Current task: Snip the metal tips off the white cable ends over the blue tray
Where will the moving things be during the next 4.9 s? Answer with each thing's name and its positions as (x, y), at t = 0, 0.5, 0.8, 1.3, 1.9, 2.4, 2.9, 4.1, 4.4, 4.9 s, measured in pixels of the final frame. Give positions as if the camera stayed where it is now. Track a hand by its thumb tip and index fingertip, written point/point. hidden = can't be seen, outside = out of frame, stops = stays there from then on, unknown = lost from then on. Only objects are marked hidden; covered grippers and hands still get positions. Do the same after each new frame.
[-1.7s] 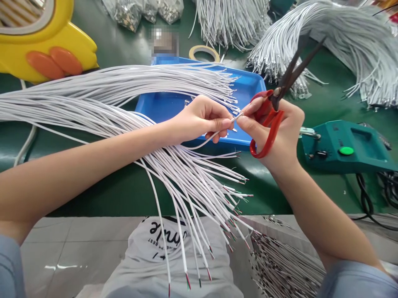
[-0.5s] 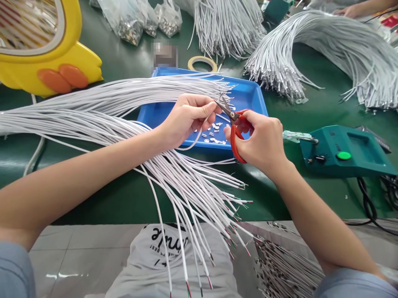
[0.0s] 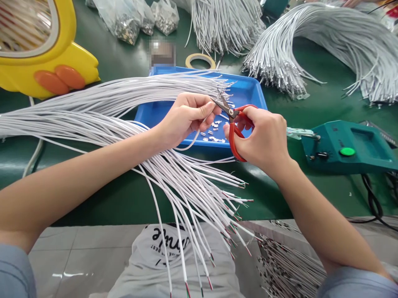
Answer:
red-handled scissors: (233, 115) (233, 115) (233, 115) (232, 117) (266, 100) (268, 106) (278, 99) (271, 99) (259, 101) (272, 102)
white cable: (195, 140) (195, 139) (196, 140) (196, 141) (201, 143) (204, 147) (203, 146) (203, 144) (204, 144) (208, 170)
left hand: (217, 104)/(218, 115) (222, 105)/(218, 116) (224, 107)/(218, 118) (226, 109)/(219, 119) (230, 118)/(224, 123) (235, 135)/(226, 136) (228, 128)/(223, 133) (231, 127)/(226, 131) (230, 129)/(227, 131) (238, 173)/(233, 171)
right hand: (226, 126)/(232, 118) (228, 126)/(232, 119) (226, 128)/(232, 119) (225, 129)/(231, 130) (235, 117)/(239, 115) (229, 124)/(243, 125) (240, 120)/(246, 120) (234, 120)/(242, 118) (238, 114)/(241, 110) (251, 99)/(249, 109)

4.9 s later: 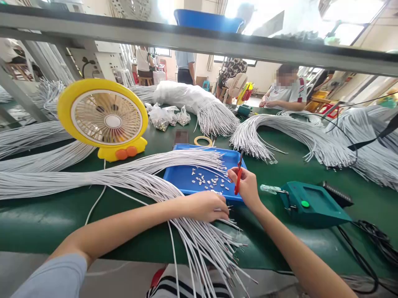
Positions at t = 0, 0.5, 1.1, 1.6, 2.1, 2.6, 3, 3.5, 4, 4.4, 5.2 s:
red-handled scissors: (239, 171) (241, 171) (255, 170) (243, 173) (239, 178) (240, 175) (236, 178) (234, 176) (239, 178) (239, 177) (235, 177)
white cable: hidden (184, 162) (217, 221) (208, 194) (207, 195) (207, 197) stops
left hand: (227, 215)/(226, 215) (195, 166)/(191, 165) (243, 239)/(239, 238) (222, 185)/(222, 184) (221, 185)/(220, 185) (222, 195)/(215, 189) (221, 196)/(213, 190) (221, 188)/(214, 189) (222, 188)/(217, 189) stops
right hand: (228, 170)/(230, 174) (229, 171)/(231, 174) (243, 169)/(242, 172) (229, 175)/(230, 173) (224, 181)/(230, 182) (224, 181)/(229, 184) (219, 184)/(225, 185) (221, 185)/(224, 187) (225, 183)/(227, 184) (224, 182)/(227, 184) (219, 184)/(225, 184)

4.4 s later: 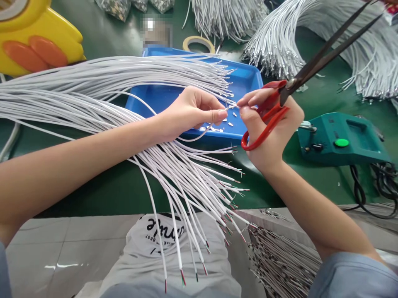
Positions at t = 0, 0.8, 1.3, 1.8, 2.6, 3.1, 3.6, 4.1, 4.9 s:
red-handled scissors: (285, 92) (275, 90) (273, 93) (266, 91) (280, 80) (270, 85) (256, 96) (260, 85) (233, 104)
white cable: (200, 137) (202, 137) (202, 138) (200, 138) (202, 135) (200, 136) (198, 137) (201, 128) (194, 124)
left hand: (236, 116)/(224, 121) (235, 118)/(224, 125) (234, 120)/(226, 127) (230, 116)/(227, 126) (231, 115)/(231, 120) (228, 123)/(221, 123) (228, 126)/(218, 124) (226, 104)/(226, 105) (218, 98)/(222, 98)
right hand: (243, 108)/(251, 109) (231, 111)/(245, 111) (230, 108)/(244, 112) (227, 109)/(239, 111) (241, 100)/(243, 102) (231, 106)/(235, 110) (219, 113)/(230, 115) (234, 98)/(240, 108) (225, 116)/(234, 116)

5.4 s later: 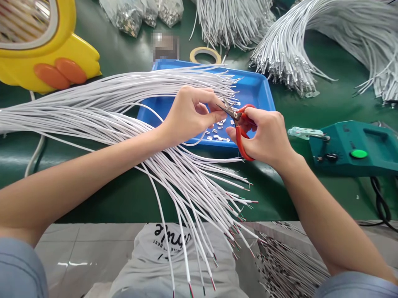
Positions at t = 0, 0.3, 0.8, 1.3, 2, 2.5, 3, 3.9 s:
red-handled scissors: (238, 118) (239, 118) (278, 103) (275, 109) (286, 99) (263, 116) (284, 102) (272, 111)
white cable: (200, 140) (201, 140) (204, 145) (204, 149) (205, 148) (200, 149) (206, 147) (205, 149)
left hand: (227, 116)/(229, 115) (225, 111)/(226, 112) (232, 129)/(229, 129) (236, 137)/(232, 135) (238, 137)/(228, 135) (232, 139)/(220, 134) (236, 140)/(227, 136) (233, 131)/(230, 138)
right hand: (229, 131)/(240, 129) (229, 129)/(247, 130) (240, 120)/(251, 120) (236, 126)/(249, 126) (247, 116)/(252, 120) (231, 126)/(242, 127) (245, 121)/(251, 121) (243, 129)/(249, 128)

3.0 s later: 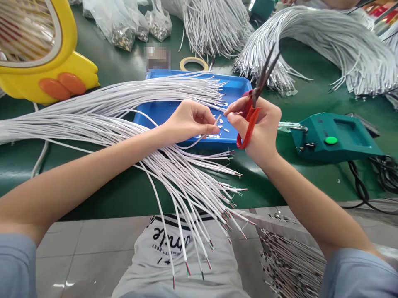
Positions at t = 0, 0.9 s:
red-handled scissors: (254, 98) (247, 105)
left hand: (221, 133)/(214, 130) (219, 126)/(216, 132)

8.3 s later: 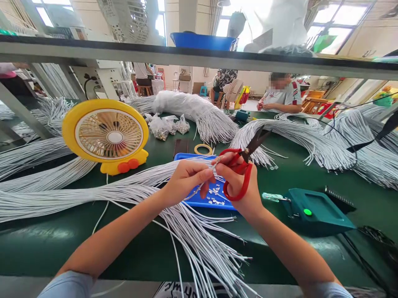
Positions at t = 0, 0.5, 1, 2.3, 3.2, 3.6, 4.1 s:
red-handled scissors: (245, 156) (245, 164) (241, 162) (240, 160) (239, 160) (239, 163) (242, 168)
white cable: (197, 191) (209, 171) (209, 174) (209, 171) (208, 173) (210, 175) (209, 178)
left hand: (214, 171)/(213, 186) (218, 179)/(216, 178) (217, 176)/(212, 177) (215, 172)/(213, 174) (218, 176)/(217, 177) (218, 176)/(219, 178) (217, 173)/(217, 178)
right hand: (217, 164)/(221, 162) (216, 168)/(221, 166) (216, 169)/(222, 169) (212, 170)/(219, 166) (213, 171)/(219, 168) (215, 171)/(219, 168) (224, 171)/(226, 171)

